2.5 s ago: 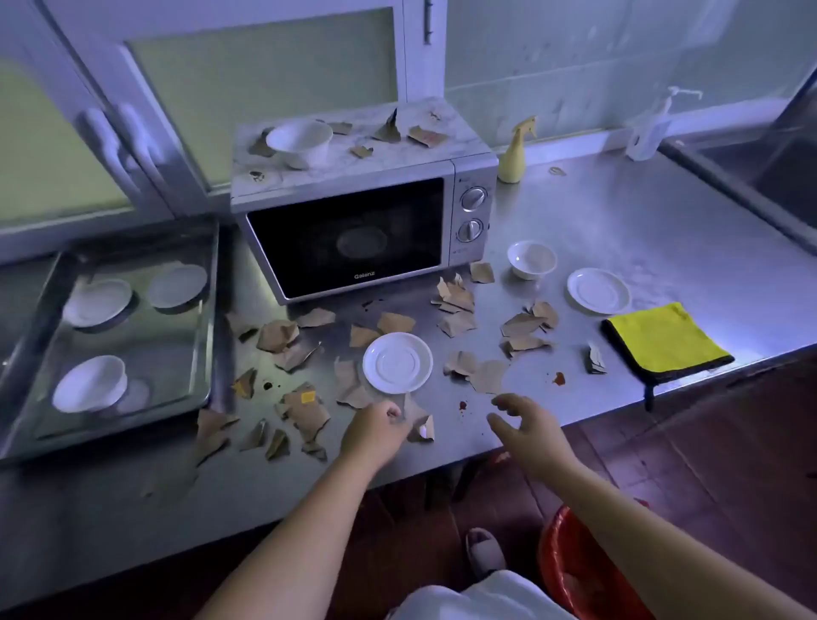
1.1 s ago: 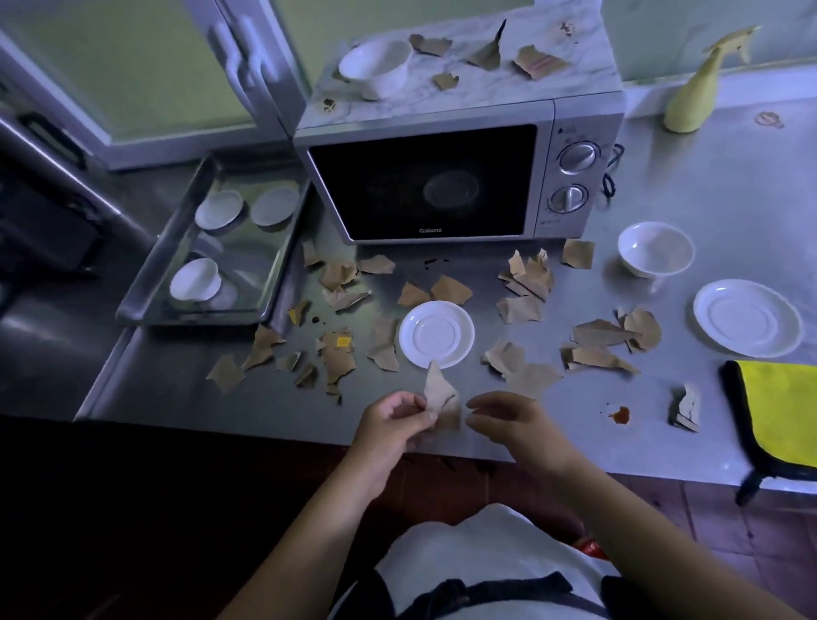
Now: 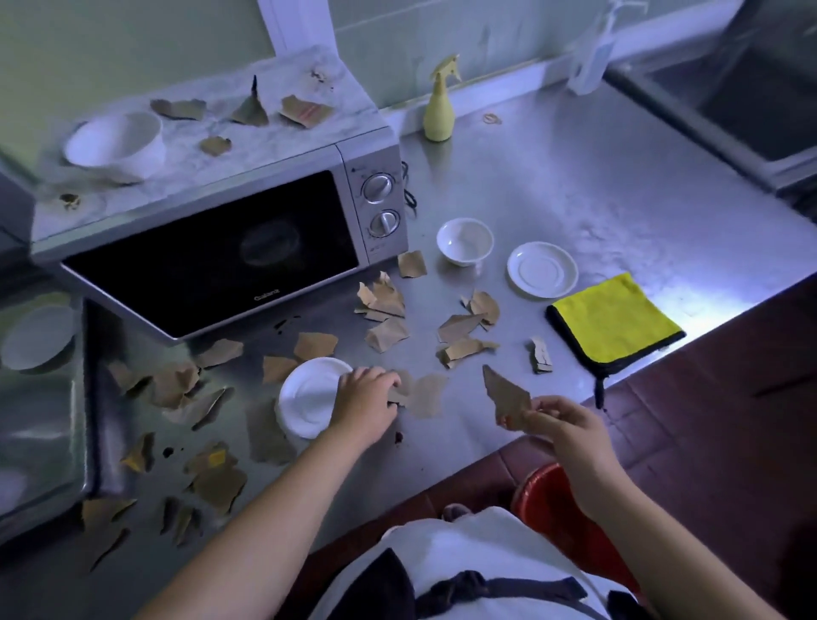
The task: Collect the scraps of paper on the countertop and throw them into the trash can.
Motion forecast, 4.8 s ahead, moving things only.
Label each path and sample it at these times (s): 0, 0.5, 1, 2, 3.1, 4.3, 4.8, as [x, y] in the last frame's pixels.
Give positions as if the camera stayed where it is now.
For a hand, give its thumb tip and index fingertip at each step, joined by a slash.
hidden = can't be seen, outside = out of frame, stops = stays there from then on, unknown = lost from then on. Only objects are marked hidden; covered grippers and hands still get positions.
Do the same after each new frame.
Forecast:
bunch of brown paper scraps: [507, 398] [494, 439] [399, 441] [402, 506] [571, 425] [514, 388] [409, 430]
crumpled brown paper scrap: [400, 389] [399, 376] [405, 421] hidden hidden hidden hidden
flat tan paper scrap: [428, 394] [428, 394] [428, 394] [428, 394] [426, 390] [445, 386] [399, 423]
left hand: [393, 399]/[397, 381] [389, 384]/[390, 386] [379, 439]/[371, 421] [398, 487]/[404, 475] [421, 407]/[408, 381] [429, 392]/[439, 383] [386, 445]/[389, 412]
right hand: [522, 420]/[523, 410] [512, 455]/[512, 450] [420, 459]/[429, 457] [438, 503]/[426, 494] [584, 443]/[595, 427] [533, 397]/[527, 387] [434, 423]/[432, 412]

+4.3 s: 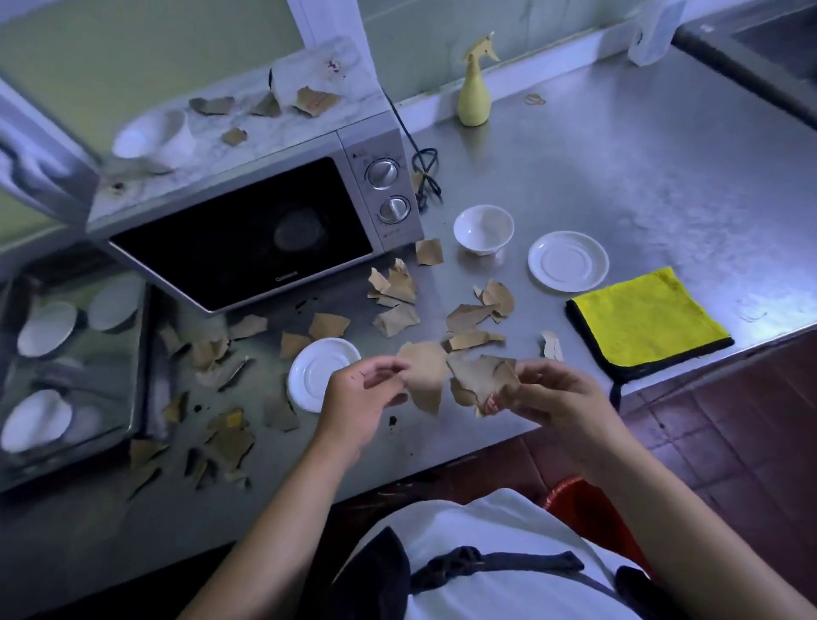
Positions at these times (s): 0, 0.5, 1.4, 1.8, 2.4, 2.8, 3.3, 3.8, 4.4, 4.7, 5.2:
bunch of brown paper scraps: [483, 380] [367, 407] [236, 423] [239, 441] [233, 456] [227, 467] [190, 486] [168, 511] [177, 505] [171, 496] [190, 478]
flat tan paper scrap: [424, 372] [357, 401] hidden hidden hidden hidden hidden hidden hidden hidden hidden
small folded brown paper scrap: [204, 470] [204, 470] [204, 470] [204, 470] [205, 467] [139, 473] [186, 467] hidden hidden hidden hidden
squarish brown paper scrap: hidden [105, 511] [105, 511] [105, 511] [105, 511] [105, 511] [105, 511] [105, 511] [105, 511] [103, 511] [84, 500]
left hand: [405, 376]/[412, 367] [351, 420]/[352, 389] [192, 486]/[188, 474] [187, 475]/[189, 476] [199, 467]/[201, 463] [135, 476]/[133, 456] [195, 475]/[182, 467] [174, 503]/[158, 489] [94, 495]/[87, 489] [112, 515]/[91, 495] [77, 512]/[76, 491]
right hand: [505, 392]/[502, 381] [392, 404]/[389, 393] [261, 417]/[246, 406] [264, 443]/[244, 430] [257, 459]/[241, 447] [251, 468]/[238, 454] [206, 491]/[197, 474] [183, 508]/[181, 497] [214, 504]/[178, 509] [198, 496]/[180, 496] [210, 475]/[204, 470]

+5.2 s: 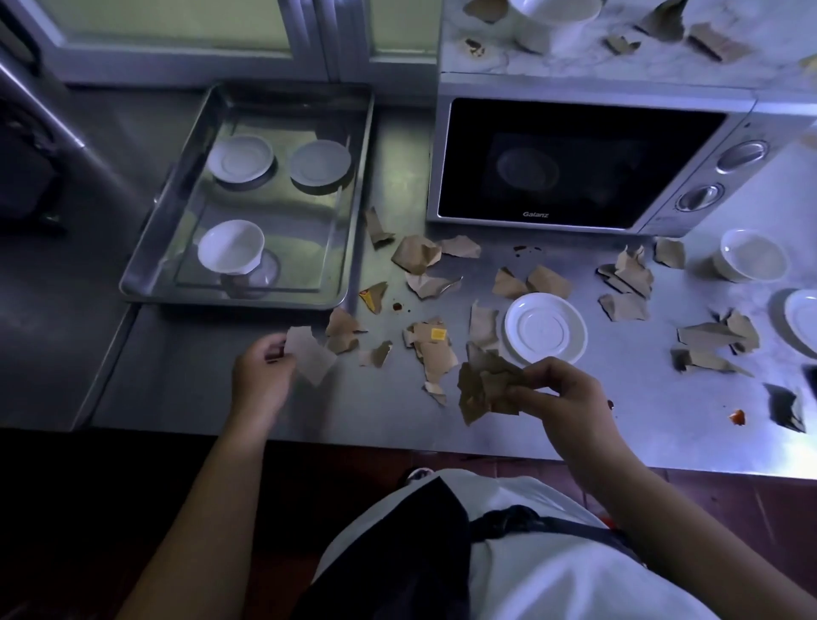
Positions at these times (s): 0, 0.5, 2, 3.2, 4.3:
bunch of brown paper scraps: [486, 387] [569, 378] [740, 423] outside outside
squarish brown paper scrap: [309, 354] [557, 383] hidden hidden hidden
long brown paper strip: [712, 363] [712, 363] [712, 363] [718, 356] outside
left hand: [290, 361]/[296, 341] [542, 382]/[557, 345] [726, 413]/[739, 397] [708, 361]/[708, 355] outside
right hand: [510, 394]/[514, 388] [576, 389]/[579, 377] [746, 420]/[780, 416] outside outside

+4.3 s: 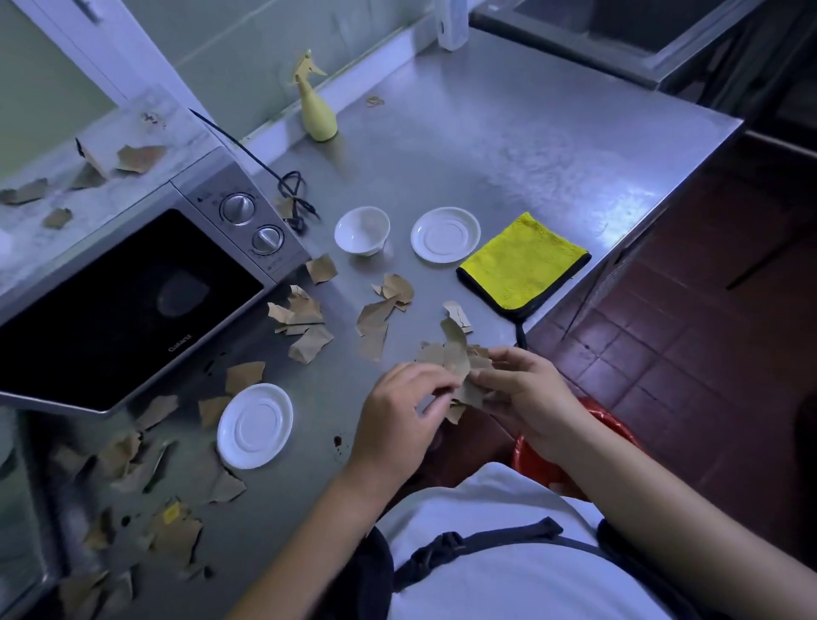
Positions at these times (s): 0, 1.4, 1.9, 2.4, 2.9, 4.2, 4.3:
bunch of brown paper scraps: [460, 371] [354, 540] [383, 514] [500, 435] [499, 384] [427, 391] [404, 397]
pointed brown paper scrap: [375, 314] [375, 314] [375, 314] [379, 308] [410, 311] [442, 380] [416, 384]
left hand: [445, 395]/[453, 381] [339, 492]/[342, 483] [354, 473]/[350, 473] [372, 318]/[359, 307] [388, 316]/[389, 308] [424, 394]/[430, 381] [400, 398]/[403, 381]
right hand: [469, 376]/[469, 362] [370, 558]/[372, 528] [406, 532]/[413, 504] [510, 456]/[519, 438] [512, 400]/[516, 384] [455, 400]/[444, 372] [430, 400]/[416, 377]

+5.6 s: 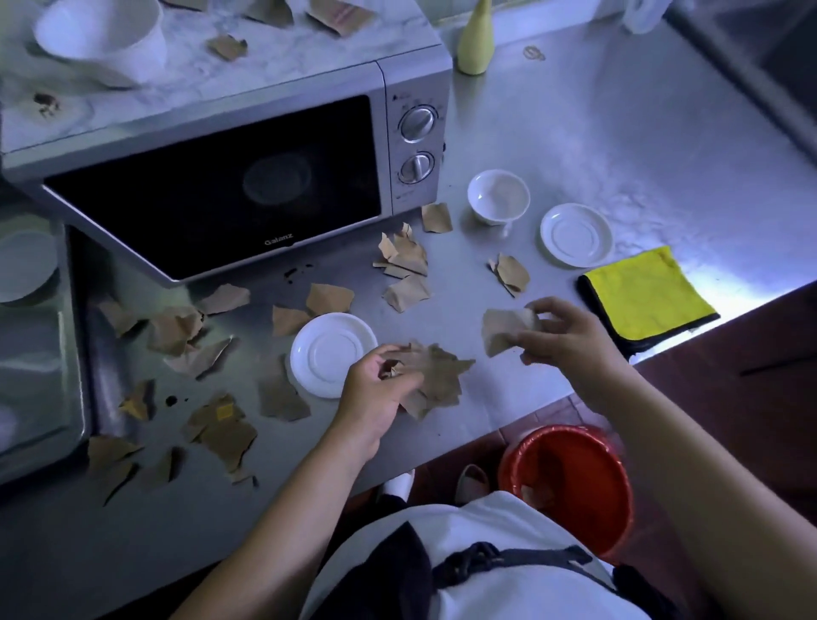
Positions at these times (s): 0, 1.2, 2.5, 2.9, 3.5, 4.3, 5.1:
bunch of brown paper scraps: [430, 376] [551, 403] [556, 415] [538, 414] [556, 475] [526, 521] [544, 488]
thin pale paper scrap: [507, 330] [583, 387] hidden hidden hidden hidden hidden
rounded brown paper scrap: [511, 272] [511, 272] [564, 411] [543, 416] [568, 475] [572, 527] hidden
left hand: [422, 379]/[420, 352] [500, 309]/[497, 310] [571, 422]/[598, 388] [549, 425]/[572, 391] [556, 472]/[585, 447] [583, 517]/[579, 499] [578, 495]/[580, 484]
right hand: [505, 341]/[521, 321] [598, 412]/[608, 395] [602, 445]/[619, 433] [575, 438]/[574, 419] [569, 499]/[574, 473] [584, 544]/[589, 535] [597, 522]/[595, 519]

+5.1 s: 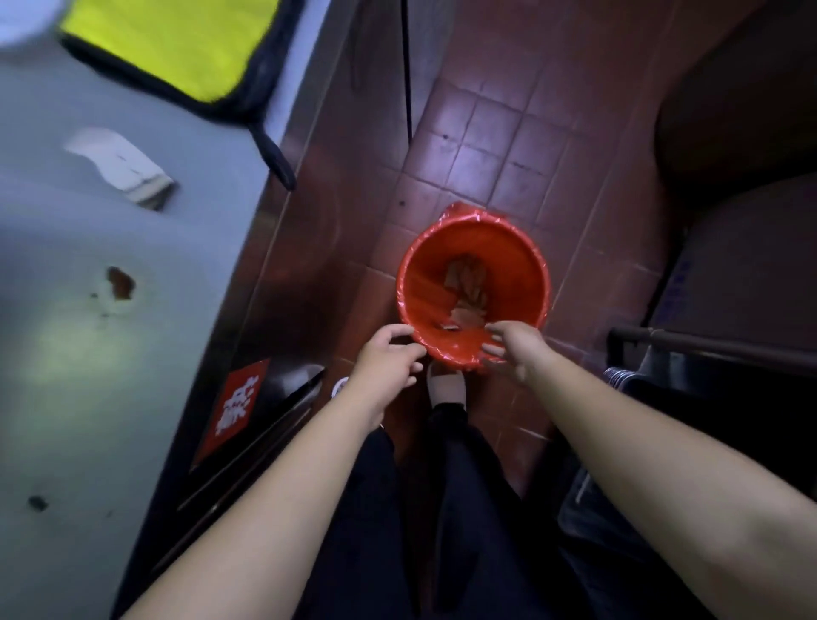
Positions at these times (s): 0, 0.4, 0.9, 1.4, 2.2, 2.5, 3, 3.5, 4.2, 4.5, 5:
folded whitish paper scrap: [123, 166] [123, 166] [123, 166] [149, 189] outside outside outside outside outside outside outside
left hand: [422, 346]/[419, 329] [389, 351]/[400, 330] [96, 209]/[90, 196] [128, 167]/[141, 129] outside outside outside outside outside outside outside
right hand: [487, 329]/[484, 327] [515, 306]/[506, 305] [466, 314]/[440, 299] [444, 335]/[415, 310] [90, 289]/[101, 218] outside outside outside outside outside outside

